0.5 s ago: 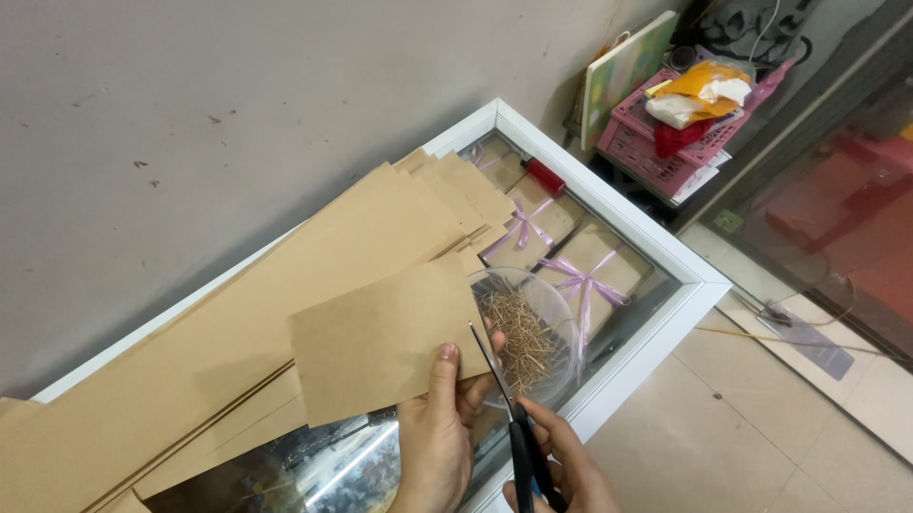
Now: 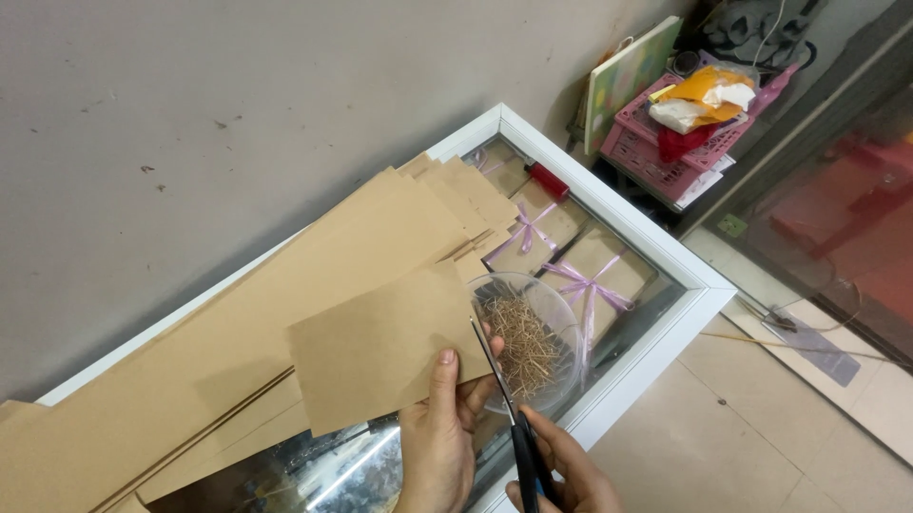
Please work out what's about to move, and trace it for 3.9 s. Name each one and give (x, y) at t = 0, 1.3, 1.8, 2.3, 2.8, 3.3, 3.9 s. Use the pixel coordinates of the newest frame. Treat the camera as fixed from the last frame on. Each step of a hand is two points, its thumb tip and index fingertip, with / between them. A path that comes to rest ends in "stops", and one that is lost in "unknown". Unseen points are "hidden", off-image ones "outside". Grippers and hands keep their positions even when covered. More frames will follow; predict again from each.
small brown paper sheet: (388, 348) (397, 357) (401, 359) (420, 380) (418, 384) (429, 391) (423, 394)
left hand: (449, 352)/(466, 328) (451, 358)/(462, 335) (453, 366)/(465, 345) (472, 393)/(473, 371) (473, 395)/(475, 372) (484, 400)/(498, 385) (480, 401)/(494, 385)
right hand: (508, 487)/(522, 413) (515, 497)/(524, 424) (528, 472)/(513, 426) (535, 462)/(516, 426) (537, 464)/(516, 430) (515, 484)/(525, 418) (507, 482)/(523, 421)

